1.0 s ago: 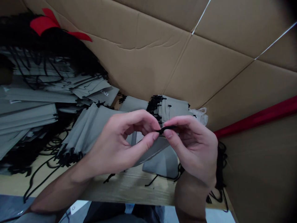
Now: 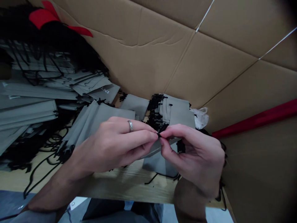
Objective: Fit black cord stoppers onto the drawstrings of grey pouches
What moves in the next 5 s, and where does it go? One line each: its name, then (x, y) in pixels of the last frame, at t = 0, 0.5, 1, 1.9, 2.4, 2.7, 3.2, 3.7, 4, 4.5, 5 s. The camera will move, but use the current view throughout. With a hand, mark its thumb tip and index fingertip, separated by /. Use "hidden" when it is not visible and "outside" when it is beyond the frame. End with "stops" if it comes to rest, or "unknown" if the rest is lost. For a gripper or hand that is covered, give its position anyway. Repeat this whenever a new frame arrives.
grey INTEX drawstring pouch: (151, 151) (139, 162) (146, 163) (148, 162) (151, 168) (154, 152) (149, 166) (157, 146) (152, 161) (151, 160) (151, 173)
left hand: (152, 140)/(156, 142) (150, 134)/(153, 143) (155, 134)/(157, 137) (149, 136)/(151, 144) (155, 136)/(156, 139) (155, 147)/(153, 156) (153, 138)/(154, 142) (156, 138)/(156, 143) (152, 138)/(153, 144) (152, 138)/(155, 141) (159, 138)/(146, 152)
right hand: (164, 136)/(162, 140) (163, 137)/(159, 142) (164, 136)/(163, 135) (163, 137)/(160, 143) (165, 138)/(164, 139) (167, 136)/(163, 143) (165, 139)/(165, 147) (164, 133)/(161, 141) (165, 137)/(164, 145) (166, 133)/(166, 139) (165, 148)/(175, 122)

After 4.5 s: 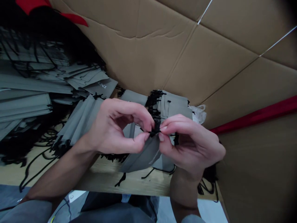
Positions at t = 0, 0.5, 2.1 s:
grey INTEX drawstring pouch: (146, 155) (146, 167) (124, 163)
left hand: (148, 133)/(150, 136) (155, 133)/(141, 147) unknown
right hand: (162, 128)/(161, 134) (161, 143)/(171, 117) (154, 143)/(160, 132)

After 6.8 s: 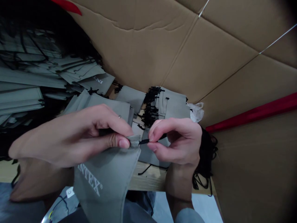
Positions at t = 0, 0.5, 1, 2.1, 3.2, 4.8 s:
grey INTEX drawstring pouch: (107, 177) (123, 157) (136, 141) (141, 152) (117, 186) (150, 125)
right hand: (142, 148)/(149, 144) (155, 156)/(158, 121) (153, 130)/(156, 125) (148, 127)/(155, 126) (154, 164)/(155, 144) (165, 143)/(163, 147)

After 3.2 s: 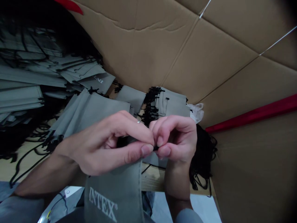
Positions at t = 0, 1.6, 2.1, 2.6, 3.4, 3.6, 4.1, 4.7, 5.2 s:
grey INTEX drawstring pouch: (115, 186) (150, 124) (157, 113) (150, 135) (150, 144) (151, 146) (149, 140) (147, 150) (141, 153)
left hand: (149, 145)/(139, 165) (141, 90)/(149, 116) (145, 107)/(147, 80) (149, 126)/(151, 128) (153, 121)/(157, 118) (154, 122)/(157, 122) (152, 127)/(152, 130) (149, 133)/(150, 136) (145, 135)/(147, 137)
right hand: (154, 164)/(154, 143) (164, 143)/(163, 147) (170, 128)/(171, 112) (170, 116)/(178, 100) (161, 122)/(160, 122) (161, 122)/(159, 123) (160, 129)/(156, 130) (159, 132)/(154, 135) (153, 135)/(154, 134)

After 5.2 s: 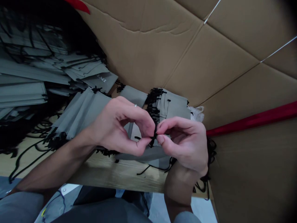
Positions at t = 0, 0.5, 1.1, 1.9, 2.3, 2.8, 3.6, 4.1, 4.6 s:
grey INTEX drawstring pouch: (144, 154) (149, 149) (146, 164) (149, 151) (150, 148) (152, 149) (137, 159) (128, 155) (124, 156)
left hand: (149, 136)/(151, 138) (154, 134)/(153, 139) (159, 134)/(155, 137) (158, 130)/(157, 134) (167, 134)/(167, 130) (155, 131)/(155, 135) (158, 132)/(148, 143) (151, 124)/(137, 136) (150, 124)/(134, 135)
right hand: (156, 136)/(157, 135) (163, 132)/(161, 137) (164, 134)/(166, 136) (167, 132)/(168, 132) (168, 130)/(167, 129) (167, 132)/(167, 135) (167, 126)/(169, 124) (165, 127)/(166, 126) (162, 129)/(163, 125)

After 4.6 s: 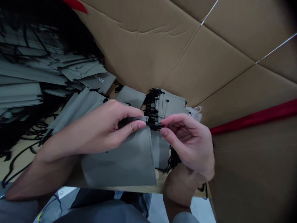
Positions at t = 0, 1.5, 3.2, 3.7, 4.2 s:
grey INTEX drawstring pouch: (122, 158) (114, 162) (112, 169) (110, 169) (122, 155)
left hand: (148, 124)/(132, 136) (141, 127)/(128, 140) (138, 130)/(126, 146) (136, 123)/(121, 138) (143, 124)/(142, 128)
right hand: (161, 130)/(161, 125) (157, 131)/(159, 128) (156, 134)/(162, 124) (160, 130)/(164, 128) (146, 134)/(151, 130)

